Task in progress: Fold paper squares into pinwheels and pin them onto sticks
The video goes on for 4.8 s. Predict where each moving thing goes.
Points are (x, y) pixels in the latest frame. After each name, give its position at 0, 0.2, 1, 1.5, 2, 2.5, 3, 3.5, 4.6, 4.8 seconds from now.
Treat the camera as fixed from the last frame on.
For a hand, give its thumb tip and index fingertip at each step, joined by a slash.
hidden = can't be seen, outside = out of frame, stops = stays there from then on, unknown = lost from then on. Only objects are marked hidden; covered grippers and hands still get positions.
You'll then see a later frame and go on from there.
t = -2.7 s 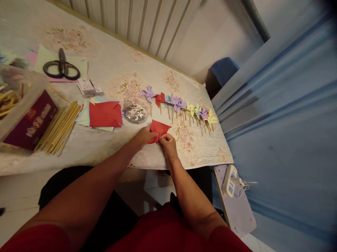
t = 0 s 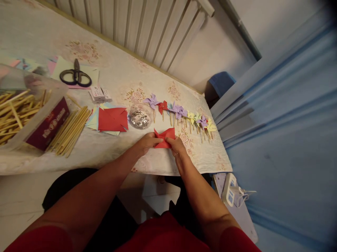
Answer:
right hand: (164, 138)/(165, 137) (162, 138)/(163, 137) (162, 138)/(163, 137) (166, 143)/(168, 139) (169, 147)/(166, 143) (167, 147)/(163, 144) (165, 144)/(164, 147) stops

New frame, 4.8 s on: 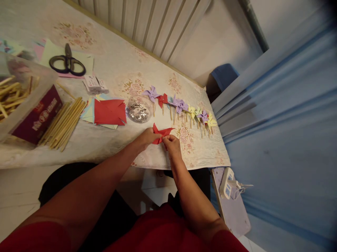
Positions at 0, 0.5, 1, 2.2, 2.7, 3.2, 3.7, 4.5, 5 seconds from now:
left hand: (163, 137)/(163, 136) (163, 137)/(163, 136) (162, 143)/(159, 143) (165, 135)/(165, 133) (163, 134)/(165, 131) (163, 132)/(164, 129) (162, 135)/(163, 133) (162, 135)/(164, 133) (165, 136)/(166, 134)
right hand: (163, 137)/(164, 141) (172, 134)/(172, 135) (164, 141)/(164, 141) (163, 133)/(166, 136) (165, 131)/(166, 134) (176, 137)/(174, 139) (167, 142)/(169, 140) (167, 143)/(167, 140) (166, 138)/(164, 138)

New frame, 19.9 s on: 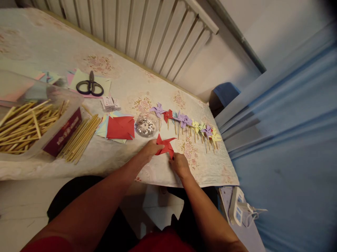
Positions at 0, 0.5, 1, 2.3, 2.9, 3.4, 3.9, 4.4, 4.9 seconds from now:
small metal pin: hidden (171, 160) (176, 150) (166, 148) (165, 148) (166, 148) (165, 148) hidden hidden
right hand: (171, 160)/(171, 161) (173, 161)/(171, 163) (177, 151)/(177, 152) (168, 148)/(167, 149) stops

